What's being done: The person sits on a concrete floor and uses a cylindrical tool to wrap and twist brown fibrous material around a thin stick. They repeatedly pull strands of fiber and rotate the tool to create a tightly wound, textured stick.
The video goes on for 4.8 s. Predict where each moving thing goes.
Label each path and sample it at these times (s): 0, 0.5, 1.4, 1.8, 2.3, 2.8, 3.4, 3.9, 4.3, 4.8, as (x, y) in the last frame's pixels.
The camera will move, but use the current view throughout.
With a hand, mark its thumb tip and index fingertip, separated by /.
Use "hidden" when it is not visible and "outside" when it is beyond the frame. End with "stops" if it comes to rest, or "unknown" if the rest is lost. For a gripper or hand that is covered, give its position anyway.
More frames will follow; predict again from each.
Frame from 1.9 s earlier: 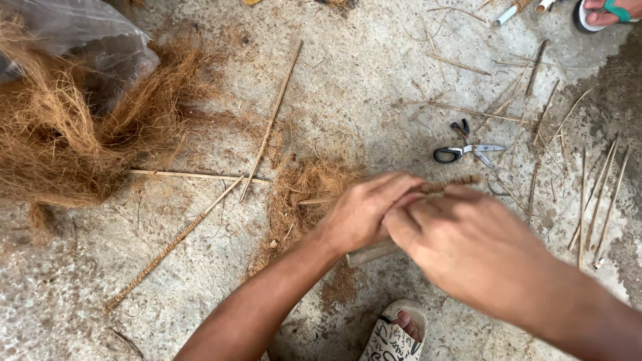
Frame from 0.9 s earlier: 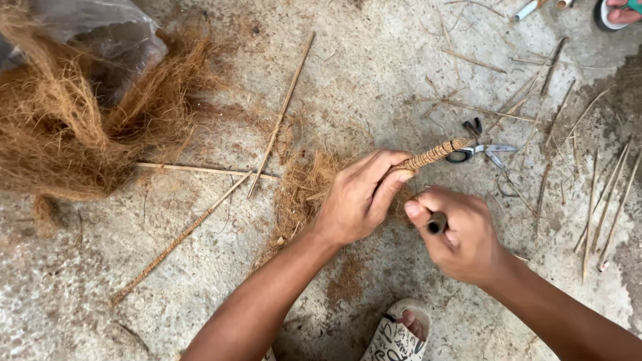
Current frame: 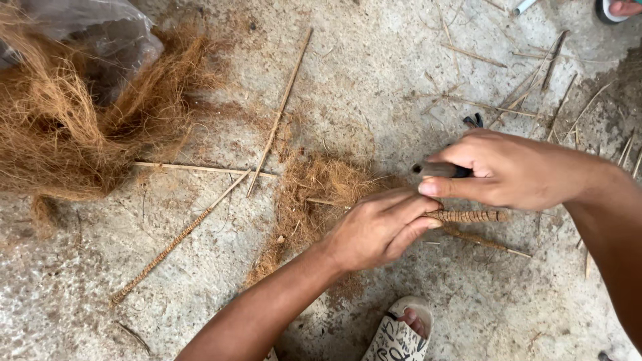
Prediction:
thin stick wrapped in brown fiber: (439, 216) (419, 168) (441, 213) (430, 183) (422, 163) (427, 163) (426, 147) (407, 155) stops
cylindrical tube with black thread: (445, 170) (464, 207) (433, 170) (473, 166) (462, 194) (471, 184) (455, 176) (450, 173) (459, 170) (457, 173)
left hand: (436, 226)/(434, 211) (416, 177)/(418, 166) (434, 221)/(433, 210) (423, 190)/(428, 186) (419, 171)/(418, 156) (424, 176)/(420, 153) (425, 160)/(433, 134) (394, 159)/(404, 139) (395, 173)/(400, 150) (396, 169)/(399, 160)
right hand: (429, 195)/(436, 205) (425, 189)/(424, 207) (426, 191)/(440, 197) (440, 186)/(439, 202) (428, 187)/(429, 183) (430, 177)/(437, 169) (412, 170)/(413, 165) (404, 167)/(411, 161) (412, 164)/(418, 159) (411, 166)/(418, 159)

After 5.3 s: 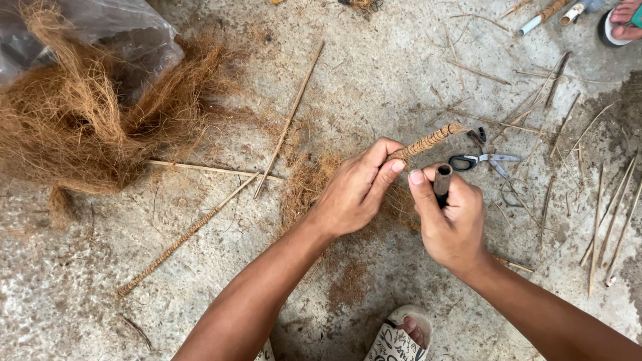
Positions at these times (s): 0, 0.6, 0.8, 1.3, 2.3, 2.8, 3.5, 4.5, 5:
thin stick wrapped in brown fiber: (401, 154) (411, 156) (417, 160) (391, 220) (427, 179) (397, 213) (436, 211) (434, 185) (399, 225)
cylindrical tube with black thread: (441, 187) (432, 200) (417, 205) (396, 226) (448, 213) (388, 231) (452, 165) (404, 222) (413, 229)
left hand: (400, 165)/(400, 159) (409, 165)/(409, 159) (415, 171)/(410, 166) (425, 232)/(430, 230) (426, 188)/(420, 181) (435, 220)/(439, 214) (424, 210)/(428, 205) (427, 196)/(427, 183) (436, 238)/(436, 231)
right hand: (414, 176)/(416, 193) (408, 190)/(415, 202) (402, 199)/(411, 201) (444, 234)/(450, 245) (432, 214)/(434, 219) (458, 213)/(420, 203) (438, 182)/(446, 200) (427, 235)/(429, 223) (442, 236)/(448, 243)

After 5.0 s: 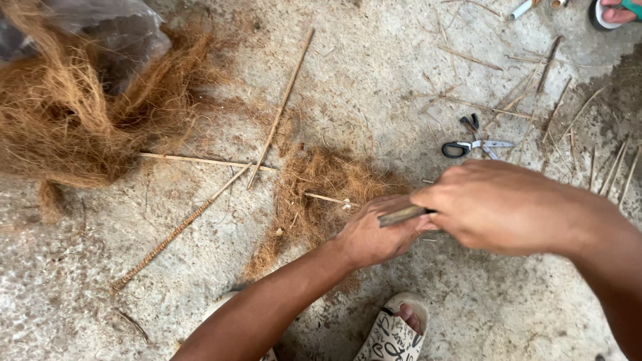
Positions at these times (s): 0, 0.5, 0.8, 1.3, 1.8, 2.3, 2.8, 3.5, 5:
thin stick wrapped in brown fiber: (393, 212) (435, 210) (430, 194) (423, 166) (434, 174) (434, 205) (411, 164) (402, 152) hidden
cylindrical tube with black thread: (406, 215) (430, 170) (441, 157) (465, 152) (402, 209) (418, 166) (443, 165) (442, 179) hidden
left hand: (430, 223)/(430, 217) (434, 217)/(429, 208) (424, 198)/(421, 196) (418, 172)/(416, 167) (423, 179)/(425, 175) (426, 211)/(423, 202) (396, 173)/(401, 165) (394, 161)/(396, 158) unknown
right hand: (436, 220)/(442, 227) (421, 197)/(417, 203) (434, 174)/(436, 195) (440, 172)/(441, 194) (416, 213)/(425, 210) (415, 190)/(421, 197) (422, 170)/(421, 185) (415, 180)/(403, 186) unknown

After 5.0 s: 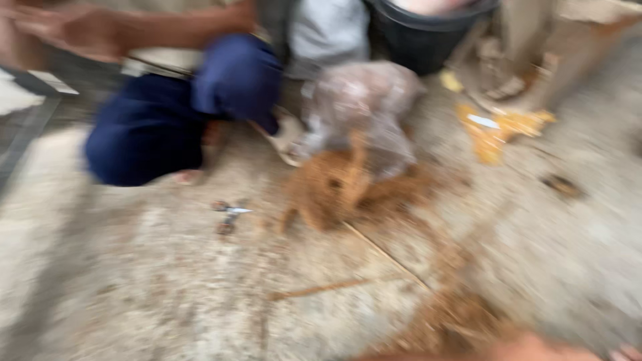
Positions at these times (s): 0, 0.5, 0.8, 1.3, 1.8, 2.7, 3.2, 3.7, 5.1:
thin stick wrapped in brown fiber: hidden (600, 344) outside outside outside outside outside outside outside

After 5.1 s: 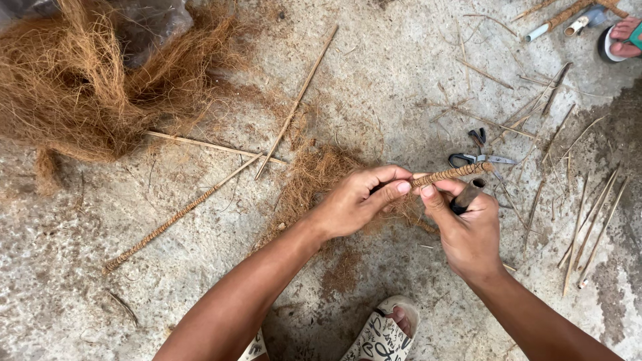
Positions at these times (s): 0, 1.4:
thin stick wrapped in brown fiber: (415, 183) (415, 167)
left hand: (407, 193)/(416, 189) (414, 178)/(404, 178)
right hand: (425, 192)/(418, 189) (436, 195)/(424, 202)

